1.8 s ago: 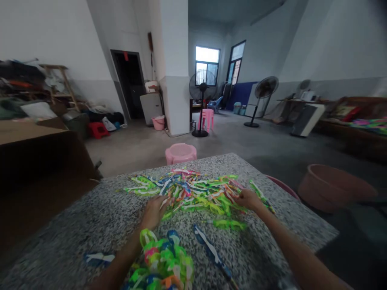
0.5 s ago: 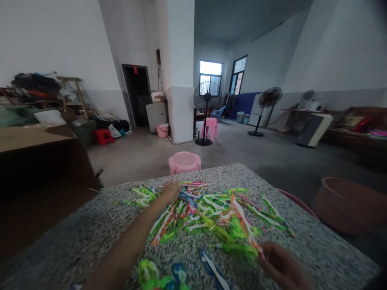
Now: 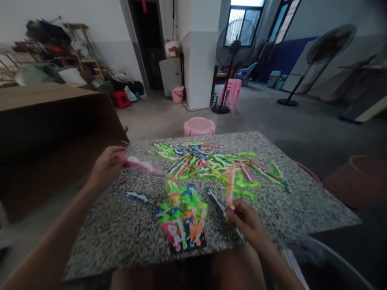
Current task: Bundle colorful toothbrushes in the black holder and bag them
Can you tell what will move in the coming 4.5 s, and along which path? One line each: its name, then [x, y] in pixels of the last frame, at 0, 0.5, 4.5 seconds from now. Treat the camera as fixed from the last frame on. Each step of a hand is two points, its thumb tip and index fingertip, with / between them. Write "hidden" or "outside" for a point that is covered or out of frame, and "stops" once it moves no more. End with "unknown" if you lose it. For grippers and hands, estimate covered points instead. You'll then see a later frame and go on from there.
orange and white toothbrush: [231, 187] [205, 217] hidden
pink and white toothbrush: [139, 164] [107, 240] hidden
left hand: [130, 158]/[129, 153] [115, 228]/[111, 227] [159, 189]/[158, 185]
right hand: [227, 210]/[230, 211] [205, 222]/[211, 215] [219, 226]/[222, 224]

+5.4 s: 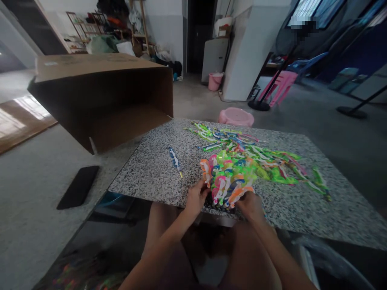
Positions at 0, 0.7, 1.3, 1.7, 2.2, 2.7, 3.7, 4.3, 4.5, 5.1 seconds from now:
green and white toothbrush: [247, 185] [241, 180] hidden hidden hidden hidden hidden hidden hidden hidden
blue and white toothbrush: [175, 160] [175, 160] [180, 161] [196, 171] [200, 173] hidden hidden hidden hidden hidden
blue and white toothbrush: [257, 184] [257, 184] [265, 192] [248, 186] [254, 187] hidden hidden hidden hidden hidden
pink and white toothbrush: hidden hidden hidden hidden hidden hidden hidden [191, 158] [184, 166] [175, 163]
pink and white toothbrush: hidden hidden hidden hidden hidden hidden [288, 165] [260, 184] [258, 184] [273, 196]
left hand: [210, 190]/[212, 183] [201, 190]/[205, 185] [193, 180]/[186, 180] [208, 191]/[205, 191] [205, 193]/[205, 194] [205, 193]/[208, 195] [242, 149]/[245, 150] [192, 164]/[192, 166] [188, 166]/[190, 160] [166, 180]/[167, 177]
right hand: [234, 197]/[235, 192] [238, 198]/[240, 192] [244, 201]/[246, 204] [236, 198]/[240, 201] [236, 197]/[241, 201] [234, 197]/[234, 196] [281, 168]/[283, 171] [269, 184]/[261, 180] [268, 186]/[263, 180] [259, 207]/[260, 210]

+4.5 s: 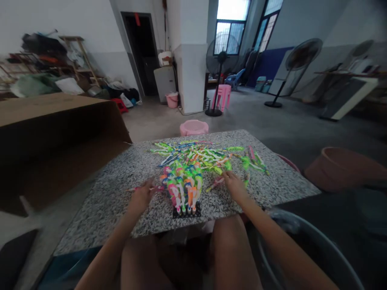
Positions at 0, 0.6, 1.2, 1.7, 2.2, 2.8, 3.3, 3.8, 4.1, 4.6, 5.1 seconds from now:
black holder with colorful toothbrushes: [184, 191] [184, 191] [184, 191] [184, 191] [183, 184] [184, 187] [184, 187] [185, 186] [185, 185] [185, 181] [185, 181]
pink and white toothbrush: [145, 190] [135, 190] [164, 192] [168, 192] [167, 189] [167, 189] [167, 189] hidden hidden hidden hidden
pink and white toothbrush: [216, 183] [227, 189] [220, 191] [207, 188] [201, 182] stops
green and white toothbrush: hidden [242, 190] [242, 190] [242, 190] [242, 190] [247, 181] [186, 219] [171, 194] [172, 191] stops
left hand: [153, 188]/[155, 181] [132, 212]/[133, 208] [175, 209]/[175, 208] [175, 207]/[176, 205] [176, 206]/[175, 205] [202, 227]/[199, 211] [178, 241]/[181, 233] [177, 210]/[176, 209] [177, 212]/[175, 206] [178, 209]/[177, 206] [178, 208]/[178, 208]
right hand: [225, 181]/[222, 177] [223, 202]/[225, 205] [205, 204]/[211, 206] [200, 206]/[200, 203] [197, 202]/[196, 197] [234, 193]/[233, 192] [181, 233]/[182, 229] [204, 211]/[201, 207] [206, 213]/[198, 208] [207, 207]/[201, 203] unknown

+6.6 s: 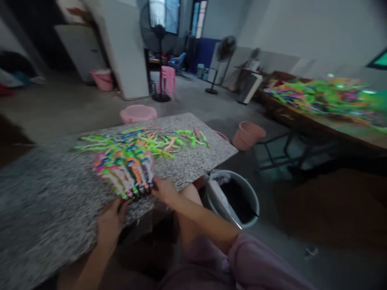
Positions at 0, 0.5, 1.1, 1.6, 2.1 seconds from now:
clear plastic bag: [221, 197] [224, 194] [241, 196] [245, 198] [247, 209]
left hand: [131, 201]/[128, 202] [161, 209]/[153, 206] [229, 196]/[229, 201] [225, 196]/[218, 195] [227, 209]/[221, 208]
right hand: [154, 192]/[154, 185] [232, 200]/[229, 202] [250, 192]/[245, 195] [251, 192]/[249, 196] [256, 198]/[255, 197]

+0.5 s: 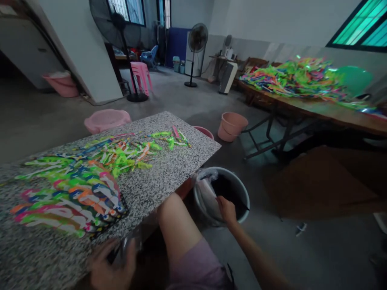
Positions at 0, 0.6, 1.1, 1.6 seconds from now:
clear plastic bag: [209, 196] [222, 202] [225, 203] [229, 216]
left hand: [130, 240]/[120, 240] [211, 202]/[213, 205] [207, 203]/[201, 201] [209, 218]/[204, 217]
right hand: [218, 200]/[216, 202] [231, 195]/[227, 198] [232, 195]/[232, 197] [238, 199]/[238, 196]

